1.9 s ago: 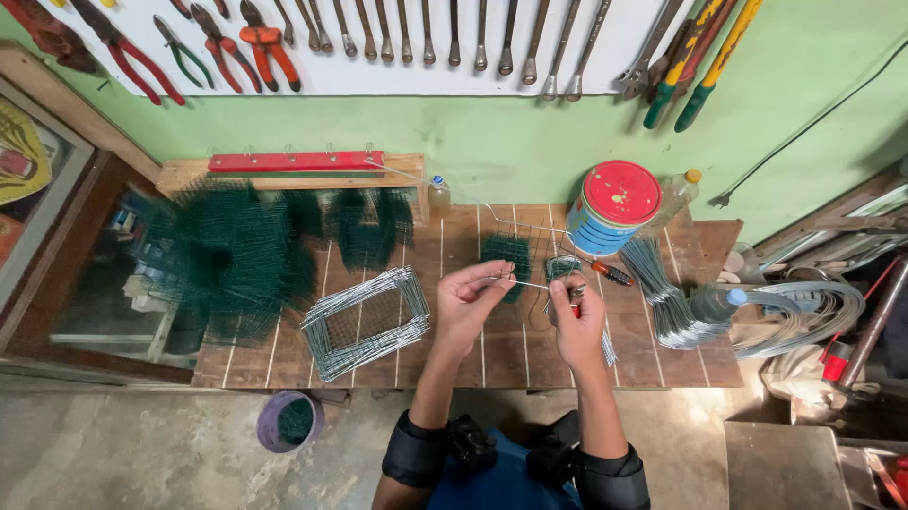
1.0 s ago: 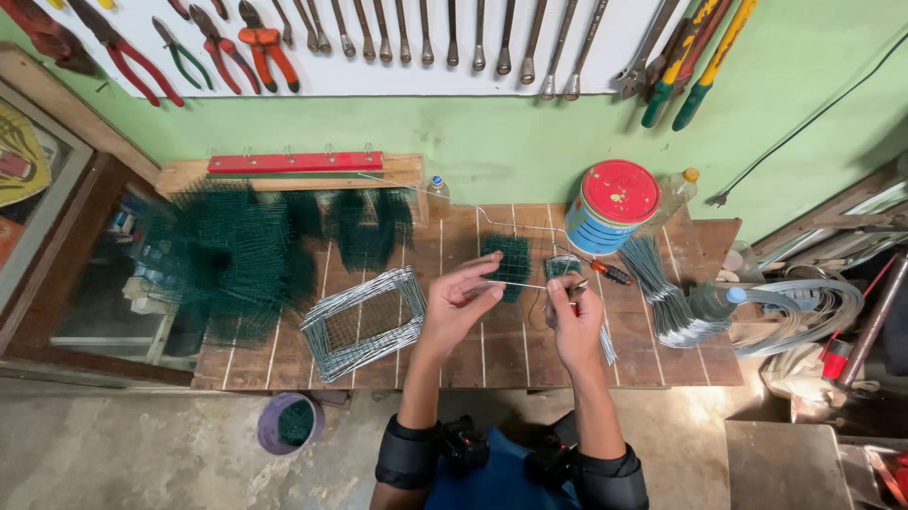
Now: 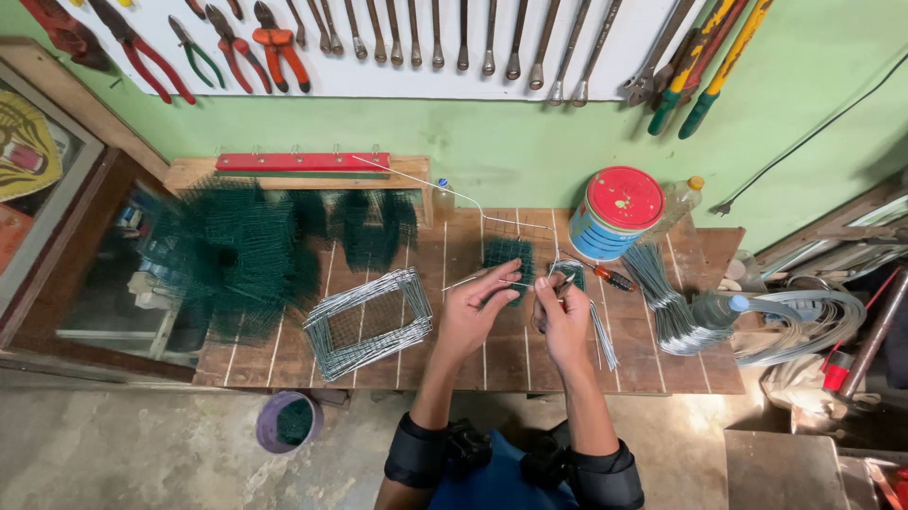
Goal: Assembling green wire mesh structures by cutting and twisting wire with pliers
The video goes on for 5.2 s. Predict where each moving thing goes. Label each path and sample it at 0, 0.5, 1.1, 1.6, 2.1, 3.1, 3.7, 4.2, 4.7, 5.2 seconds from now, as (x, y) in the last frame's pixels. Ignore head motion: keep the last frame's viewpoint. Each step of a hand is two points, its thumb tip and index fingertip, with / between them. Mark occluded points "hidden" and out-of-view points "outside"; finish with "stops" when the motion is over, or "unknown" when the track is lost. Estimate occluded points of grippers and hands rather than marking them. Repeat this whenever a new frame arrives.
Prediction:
red-handled pliers: (558, 295) (556, 295) (549, 302) (556, 296) (538, 296) (562, 290) (587, 290) (584, 292) (583, 299) (585, 301)
bent wire frame with green mesh panel: (516, 255) (518, 255) (513, 259) (517, 251) (507, 253) (514, 268) (516, 275) (523, 241) stops
left hand: (513, 294)/(516, 263) (510, 279)/(512, 260) (502, 281)/(503, 273) (516, 297)/(514, 254) (504, 280)/(499, 251) (500, 285)/(510, 257) (480, 264)/(480, 250) (520, 286)/(524, 254) (510, 273)/(513, 258) (522, 290)/(518, 257)
right hand: (543, 282)/(539, 295) (535, 285)/(535, 300) (526, 289)/(535, 305) (543, 279)/(536, 292) (524, 285)/(516, 295) (551, 284)/(538, 284) (567, 277)/(562, 290) (583, 267)/(571, 277) (577, 278)/(564, 287) (583, 280)/(572, 288)

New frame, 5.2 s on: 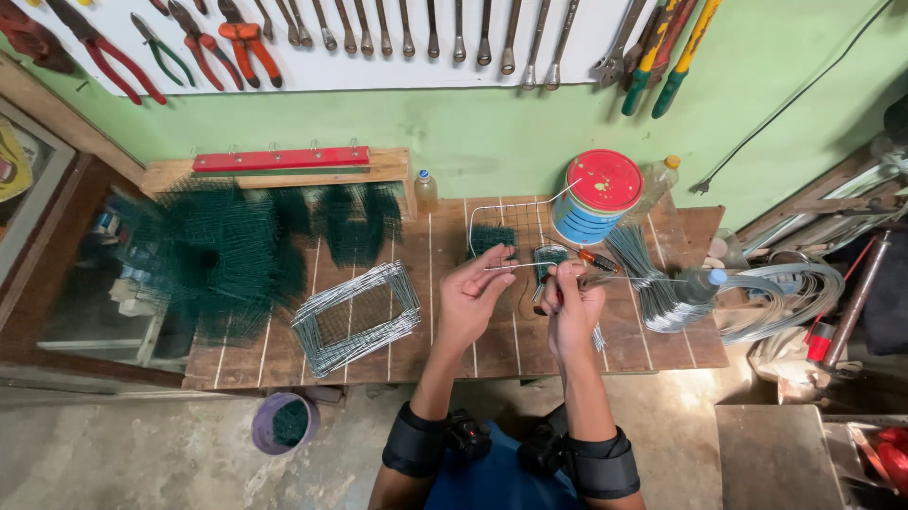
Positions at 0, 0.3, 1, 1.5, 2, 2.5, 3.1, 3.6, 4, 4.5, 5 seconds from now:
bent wire frame with green mesh panel: (508, 234) (503, 235) (502, 236) (502, 234) (499, 234) (502, 235) (487, 236) (485, 236) (485, 239) (490, 242) (498, 243)
left hand: (508, 278)/(502, 245) (496, 264)/(494, 248) (493, 263)/(495, 246) (498, 266)/(495, 248) (507, 276)/(496, 238) (520, 278)/(519, 245) (503, 265)/(500, 246) (512, 275)/(503, 244) stops
right hand: (567, 265)/(556, 274) (554, 267)/(544, 275) (560, 264)/(549, 274) (557, 266)/(548, 276) (557, 265)/(548, 275) (558, 263)/(544, 273) (538, 271)/(529, 280) (539, 269)/(529, 275) (539, 270)/(533, 279) (536, 275)/(526, 281) (546, 274)/(540, 285)

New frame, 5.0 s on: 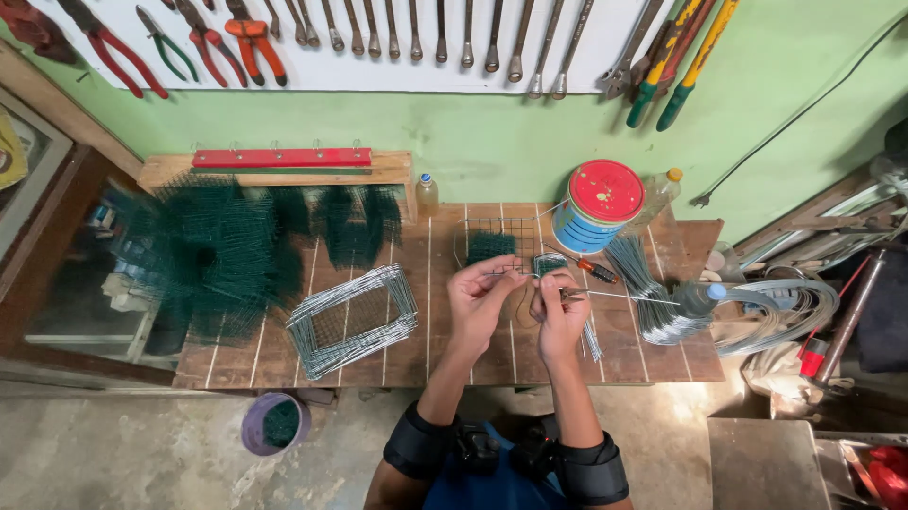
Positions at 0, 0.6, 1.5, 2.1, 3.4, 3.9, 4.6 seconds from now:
red-handled pliers: (566, 293) (575, 295) (645, 353) (661, 340) (590, 325) (589, 314) (599, 307)
bent wire frame with green mesh panel: (499, 246) (507, 244) (556, 266) (595, 266) (556, 275) (559, 272) (563, 283)
left hand: (513, 273)/(514, 256) (522, 281)/(512, 245) (537, 284)/(533, 256) (580, 306)/(561, 273) (533, 306)/(532, 299) (540, 304)/(535, 295) (537, 321)/(536, 318)
right hand: (547, 279)/(540, 290) (564, 279)/(552, 286) (625, 342)/(623, 329) (641, 334)/(656, 348) (576, 326)/(585, 328) (573, 317)/(583, 305) (586, 310)/(585, 300)

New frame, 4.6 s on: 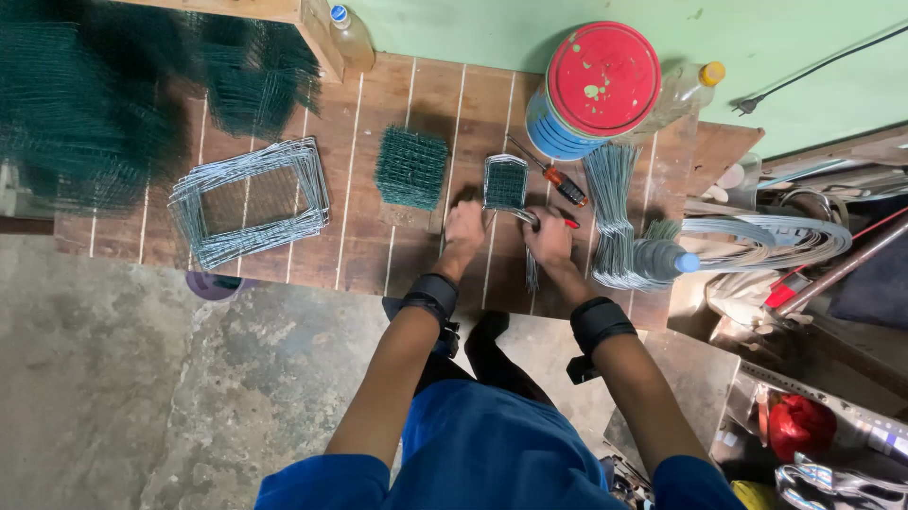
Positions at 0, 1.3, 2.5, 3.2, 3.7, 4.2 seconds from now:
red-handled pliers: (543, 220) (632, 293) (688, 317) (711, 355) (712, 365) (674, 344)
bent silver wire frame: hidden hidden (650, 304) (669, 333) (673, 337) (639, 299)
left hand: (475, 216)/(475, 212) (581, 248)/(590, 207) (631, 299)/(639, 292) (655, 336)/(658, 329) (681, 367)/(681, 356) (640, 324)/(646, 309)
right hand: (527, 221)/(530, 208) (618, 296)/(615, 272) (669, 328)/(681, 309) (695, 367)/(697, 344) (704, 376)/(705, 350) (672, 353)/(663, 327)

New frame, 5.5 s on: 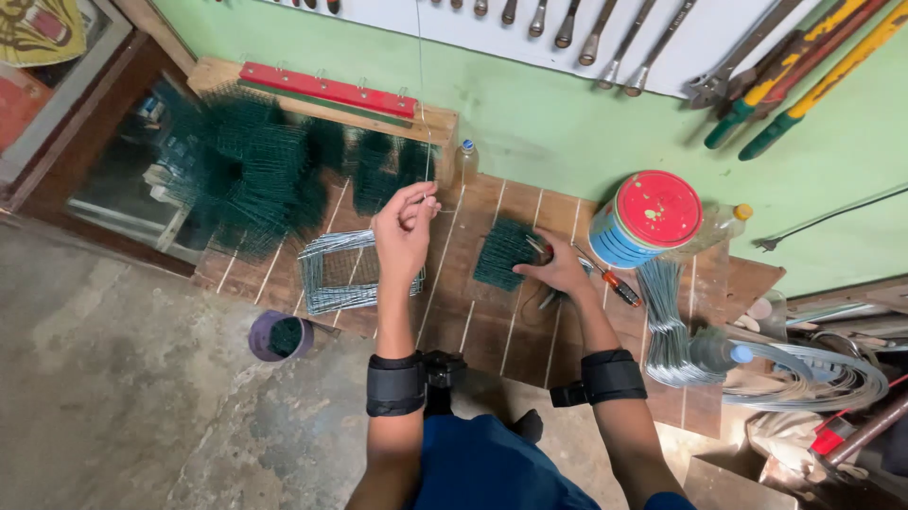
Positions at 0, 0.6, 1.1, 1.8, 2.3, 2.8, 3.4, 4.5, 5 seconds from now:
red-handled pliers: (542, 248) (538, 238) (543, 228) (552, 229) (555, 225) (554, 225) (572, 208) (572, 214) (570, 206)
bent silver wire frame: (437, 198) (467, 195) (469, 194) (471, 189) (460, 182) (459, 182) (466, 184) (514, 198) (518, 210)
small green wire mesh square: (505, 251) (505, 251) (511, 230) (513, 226) (513, 225) (514, 225) (544, 197) (543, 188) (530, 187)
left hand: (433, 201)/(432, 187) (452, 196)/(452, 179) (455, 191)/(455, 175) (451, 182)/(452, 167) (443, 173)/(443, 156) (441, 172)/(441, 155) (439, 175)/(443, 160) (485, 190)/(500, 179) (493, 209)/(518, 193)
right hand: (518, 271)/(537, 227) (514, 260)/(537, 213) (528, 233)/(551, 197) (524, 239)/(550, 205) (528, 232)/(539, 226) (528, 227)/(535, 226) (549, 209)/(563, 190) (560, 191)/(561, 192) (549, 194)/(547, 199)

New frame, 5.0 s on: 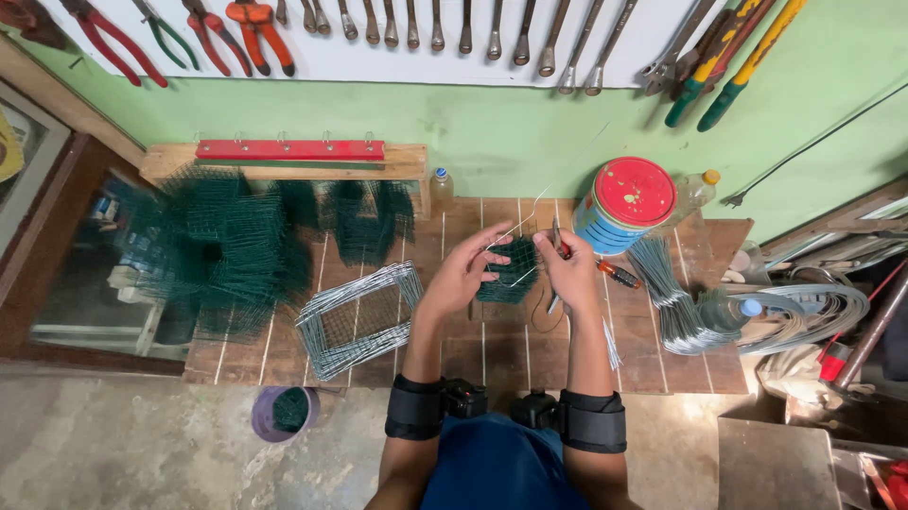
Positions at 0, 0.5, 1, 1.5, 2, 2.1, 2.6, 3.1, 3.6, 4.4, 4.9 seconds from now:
red-handled pliers: (560, 246) (575, 245) (570, 246) (563, 253) (559, 249) (560, 250) (564, 255) (558, 258) (556, 256) (542, 257) (556, 259)
bent silver wire frame: (511, 252) (513, 246) (513, 238) (505, 241) (499, 245) (499, 245) (503, 247) (500, 244) (478, 250) (483, 261) (495, 248)
small green wire mesh square: (522, 231) (515, 229) (513, 221) (508, 224) (503, 220) (505, 218) (511, 227) (508, 229) (501, 227) (487, 237) (491, 230)
left hand: (487, 253)/(510, 236) (484, 254)/(507, 237) (488, 254)/(498, 226) (493, 256)/(495, 223) (499, 247)/(478, 206) (498, 244)/(471, 200) (519, 271)/(472, 190) (510, 269)/(476, 195) (456, 230)/(436, 219) (483, 242)/(453, 218) (503, 247)/(473, 205)
right hand: (539, 236)/(538, 240) (550, 226)/(555, 224) (559, 226)/(552, 229) (548, 233)/(551, 249) (542, 238)/(540, 249) (543, 239)/(541, 250) (548, 248)/(541, 252) (542, 248)/(537, 252) (541, 247)/(537, 251) (523, 250)/(519, 254) (540, 244)/(538, 249)

